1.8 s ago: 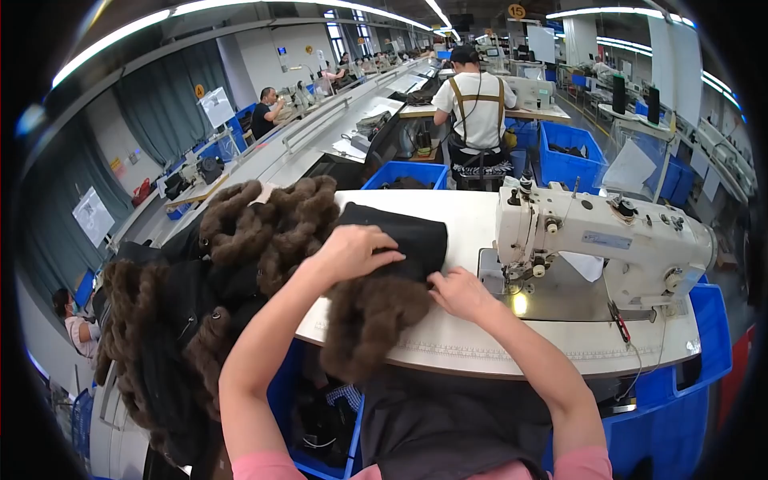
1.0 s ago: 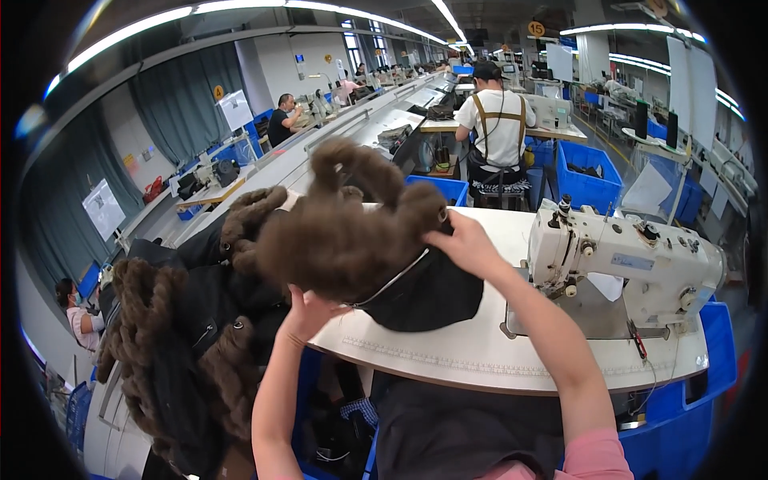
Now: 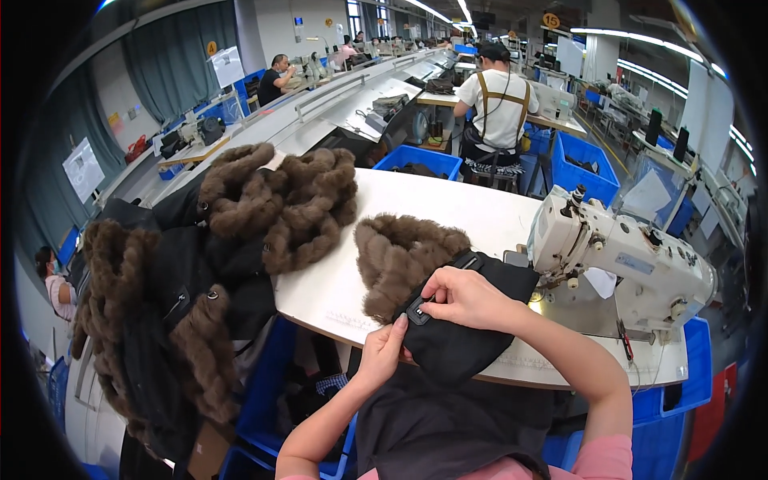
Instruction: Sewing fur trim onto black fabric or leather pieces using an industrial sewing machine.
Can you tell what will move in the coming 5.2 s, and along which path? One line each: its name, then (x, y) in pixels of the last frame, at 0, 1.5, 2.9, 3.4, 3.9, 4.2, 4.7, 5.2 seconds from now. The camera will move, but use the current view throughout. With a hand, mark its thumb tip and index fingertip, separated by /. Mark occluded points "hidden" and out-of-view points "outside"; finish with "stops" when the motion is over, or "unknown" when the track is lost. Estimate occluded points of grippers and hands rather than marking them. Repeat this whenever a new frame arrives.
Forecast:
black bag with brown fur trim and handles: (439, 298) (435, 318) (427, 379) (424, 374) (414, 384) (418, 387) (405, 388) (411, 392)
left hand: (402, 319)/(414, 344) (372, 378)/(372, 400) (425, 432)/(432, 417) (425, 431)/(433, 421) (430, 448)/(438, 449) (397, 468)/(406, 469) outside (342, 470)/(351, 476)
right hand: (428, 309)/(434, 296) (394, 384)/(422, 363) (407, 469)/(438, 455) (419, 454)/(444, 442) (385, 475)/(413, 462) (375, 477)/(393, 465) (370, 471)/(389, 459) (362, 477)/(391, 461)

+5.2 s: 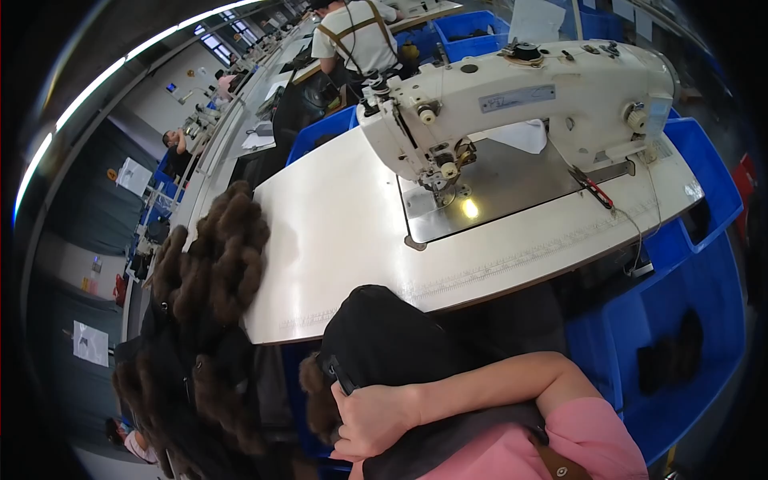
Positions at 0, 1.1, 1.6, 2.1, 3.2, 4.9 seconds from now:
black bag with brown fur trim and handles: (378, 354) (383, 344) (404, 361) (403, 365) (386, 369) (372, 365)
left hand: (366, 447)/(378, 449) (440, 368)/(452, 359) (457, 393)/(467, 382) (457, 386)/(462, 371) (424, 394)/(415, 367) (432, 390)/(433, 389)
right hand: (343, 454)/(367, 431) (437, 348)/(418, 341) (464, 361)/(446, 335) (447, 354)/(444, 354) (425, 359)/(396, 341) (408, 410)/(413, 396)

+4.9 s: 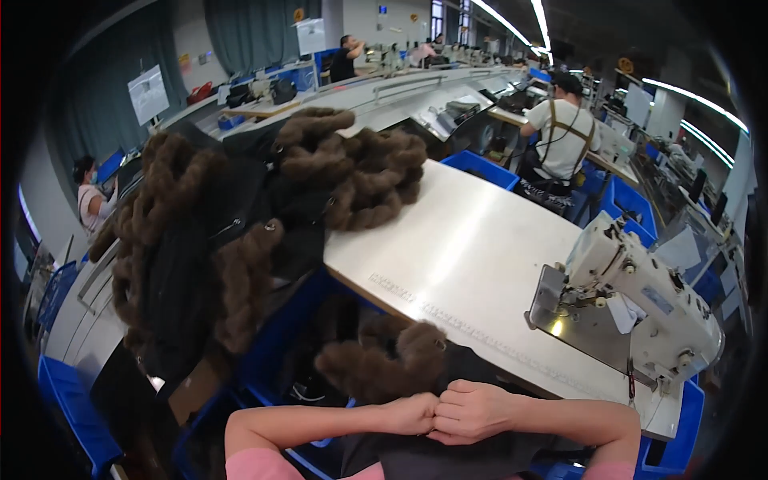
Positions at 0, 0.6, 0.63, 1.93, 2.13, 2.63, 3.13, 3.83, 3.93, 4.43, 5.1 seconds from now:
black bag with brown fur trim and handles: (420, 374) (465, 375) (466, 374) (506, 300) (501, 301) (502, 305) (506, 316) (506, 291) (507, 293) stops
left hand: (438, 428)/(437, 428) (442, 412)/(444, 420) (445, 412)/(447, 419) (479, 340)/(480, 324) (472, 339)/(469, 324) (476, 346)/(475, 333) (474, 364)/(486, 329) (485, 339)/(500, 322) (483, 342)/(497, 326) (490, 337)/(495, 326) (490, 340)/(490, 331)
right hand: (433, 431)/(452, 423) (498, 452)/(504, 448) (495, 450)/(506, 447) (491, 348)/(490, 327) (492, 343)/(479, 326) (486, 356)/(490, 343) (479, 360)/(488, 351) (522, 328)/(535, 315) (518, 334)/(527, 320) (510, 357)/(514, 349) (514, 340)/(517, 329)

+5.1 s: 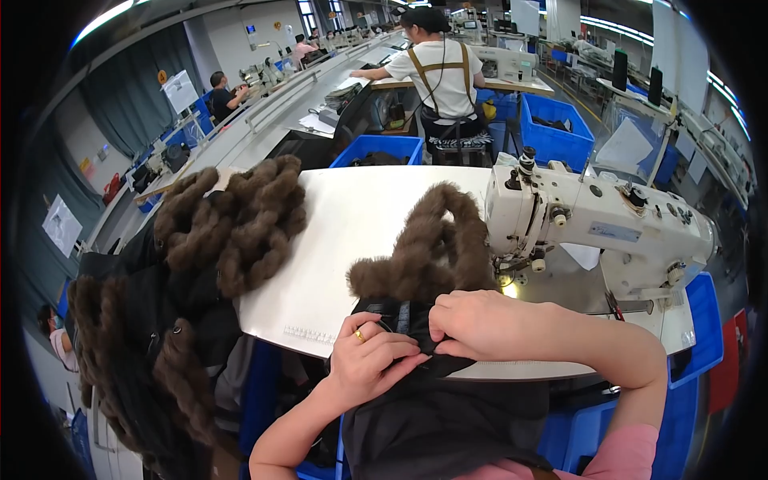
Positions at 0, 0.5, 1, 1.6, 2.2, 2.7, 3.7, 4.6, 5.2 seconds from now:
black bag with brown fur trim and handles: (418, 306) (417, 303) (417, 303) (419, 319) (421, 329) (429, 334) (429, 323) (418, 325) (414, 317)
left hand: (422, 357)/(414, 351) (428, 362)/(424, 350) (431, 362)/(430, 348) (427, 391)/(413, 369) (423, 402)/(413, 389) (423, 393)/(438, 355) (418, 380)/(415, 373) (407, 391)/(394, 383) (391, 337)/(379, 340)
right hand: (447, 349)/(447, 335) (442, 322)/(449, 315) (447, 342)/(453, 335) (437, 329)/(441, 340) (433, 354)/(454, 355) (445, 393)/(446, 381) (431, 366)/(428, 353) (440, 366)/(425, 352) (428, 324)/(413, 306)

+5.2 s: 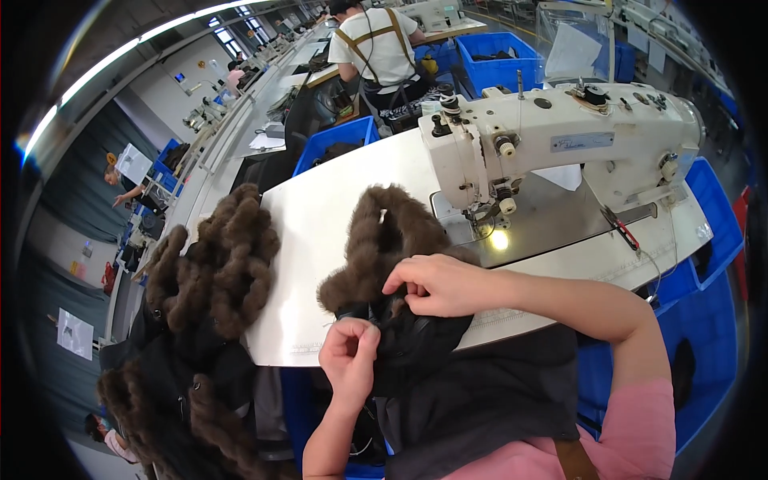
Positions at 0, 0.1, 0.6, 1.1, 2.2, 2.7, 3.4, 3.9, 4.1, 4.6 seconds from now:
black bag with brown fur trim and handles: (398, 302) (396, 301) (395, 297) (404, 283) (365, 281) (365, 281) (362, 287) (376, 300) (376, 300) (384, 302)
left hand: (381, 330)/(370, 337) (368, 313)/(366, 323) (396, 277)/(394, 295) (408, 257)/(413, 271) (387, 335)/(363, 315) (384, 344)/(350, 316) (394, 343)/(361, 301) (407, 358)/(397, 349) (400, 350)/(392, 340) (403, 360)/(401, 349)
right hand: (416, 304)/(395, 291) (420, 313)/(402, 305) (432, 325)/(424, 317) (445, 301)/(444, 295) (405, 314)/(378, 287) (399, 335)/(384, 325) (395, 327)/(398, 326) (431, 347)/(430, 336) (433, 349)/(432, 336) (440, 353)/(433, 351)

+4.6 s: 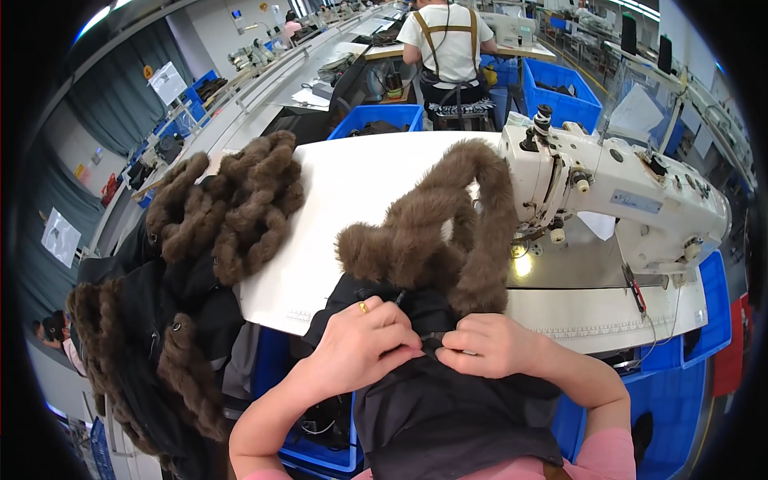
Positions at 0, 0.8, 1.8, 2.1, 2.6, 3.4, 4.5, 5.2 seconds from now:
black bag with brown fur trim and handles: (410, 290) (411, 283) (409, 266) (408, 266) (398, 270) (401, 277) (395, 281) (348, 219)
left hand: (414, 354)/(417, 342) (416, 345)/(425, 327) (416, 313)/(431, 279) (415, 313)/(420, 287) (432, 325)/(436, 301) (433, 306)/(430, 309) (425, 317)/(420, 318) (369, 254)/(368, 251)
right hand: (451, 356)/(447, 352) (448, 342)/(445, 336) (449, 317)/(444, 310) (444, 324)/(444, 313) (449, 327)/(448, 312) (443, 327)/(459, 313) (446, 322)/(453, 315) (379, 267)/(385, 261)

